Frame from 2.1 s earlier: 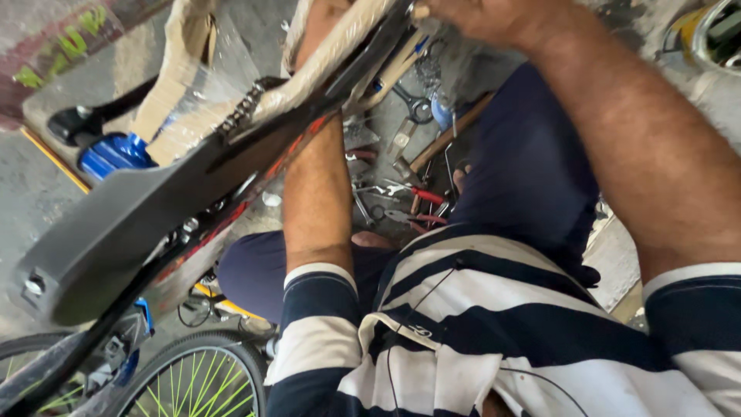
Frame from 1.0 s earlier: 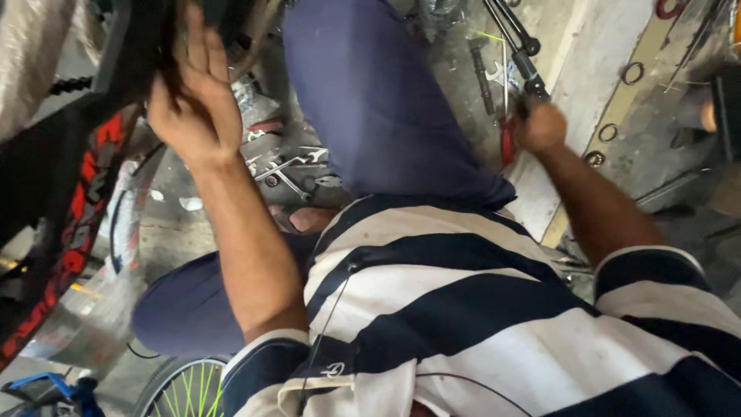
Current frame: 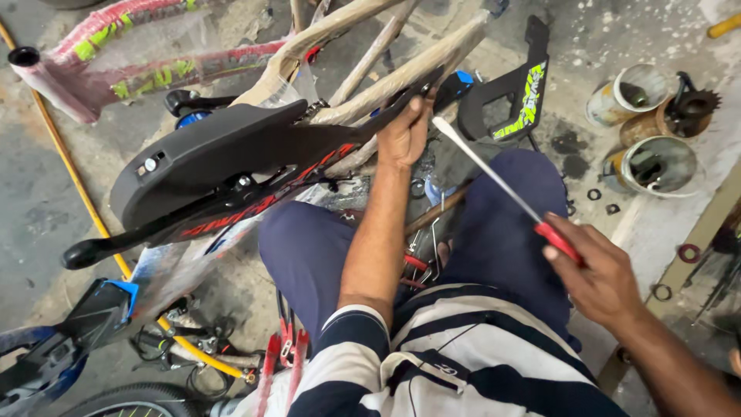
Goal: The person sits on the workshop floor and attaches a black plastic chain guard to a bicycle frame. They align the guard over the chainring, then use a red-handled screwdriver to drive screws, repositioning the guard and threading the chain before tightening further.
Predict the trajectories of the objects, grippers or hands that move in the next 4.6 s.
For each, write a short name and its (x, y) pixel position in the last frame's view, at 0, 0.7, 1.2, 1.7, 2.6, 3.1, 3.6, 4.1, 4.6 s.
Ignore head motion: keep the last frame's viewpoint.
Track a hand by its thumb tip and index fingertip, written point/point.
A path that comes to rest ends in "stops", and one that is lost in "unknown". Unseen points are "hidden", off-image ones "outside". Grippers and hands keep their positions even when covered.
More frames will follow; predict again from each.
red-handled screwdriver: (515, 197) (501, 172) (493, 175) stops
right hand: (551, 254)/(556, 218) (531, 223)/(536, 192) (529, 214)/(523, 196) (531, 224)/(527, 201) (534, 218)/(525, 211) (524, 223)/(536, 200) (532, 218)/(532, 206) (536, 215)/(528, 199) (530, 221)/(530, 194)

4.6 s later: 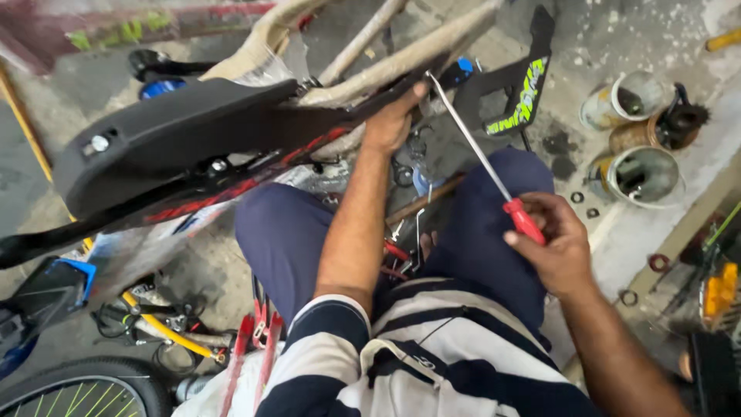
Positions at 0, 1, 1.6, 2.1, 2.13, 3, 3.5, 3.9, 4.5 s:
bicycle frame with black chain guard: (237, 141) (245, 137) (246, 138) (251, 130) (248, 126) (285, 93) (253, 127) (260, 119) (260, 118)
bicycle chain: (304, 85) (304, 85) (304, 85) hidden hidden hidden hidden hidden outside
left hand: (421, 91)/(420, 70) (427, 86)/(428, 79) (425, 88)/(427, 70) (425, 84)/(424, 60) (426, 84)/(424, 60) (434, 77)/(428, 71) (232, 199)/(132, 206) (238, 192)/(138, 165) (249, 190)/(222, 168)
right hand: (519, 226)/(522, 199) (519, 217)/(526, 199) (520, 223)/(532, 194) (527, 214)/(533, 196) (525, 212)/(529, 193) (513, 250)/(518, 250) (452, 103)/(455, 93) (342, 75)/(328, 53) outside

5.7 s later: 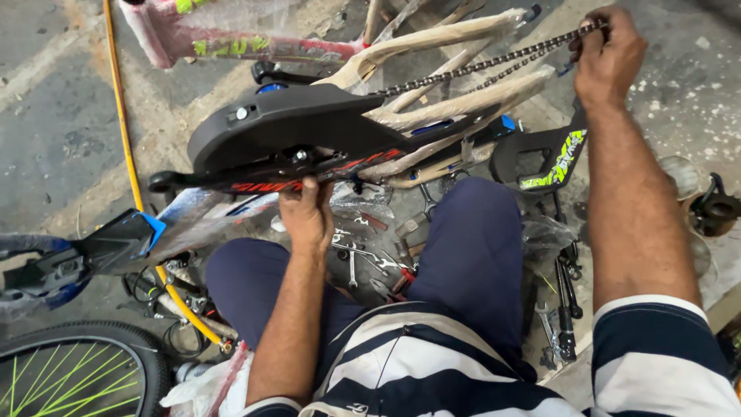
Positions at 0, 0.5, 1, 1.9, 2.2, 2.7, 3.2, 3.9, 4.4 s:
bicycle frame with black chain guard: (313, 137) (326, 130) (310, 140) (313, 140) (310, 145) (304, 144) (281, 116) (341, 103) (341, 103)
bicycle chain: (486, 64) (504, 58) (478, 89) (476, 89) (471, 88) (460, 90) hidden hidden hidden
left hand: (311, 179)/(300, 170) (314, 176)/(307, 162) (304, 180)/(302, 162) (307, 177)/(311, 159) (303, 179)/(305, 159) (304, 184)/(289, 173) (318, 145)/(316, 147) (303, 140)/(284, 127) (351, 206)/(344, 189)
right hand: (596, 19)/(589, 14) (590, 26)/(584, 16) (573, 68)/(565, 55) (575, 64)/(573, 55) (569, 70)/(564, 57) (526, 109)/(541, 98) (433, 88)/(450, 83) (506, 322)/(508, 317) (495, 333)/(500, 318)

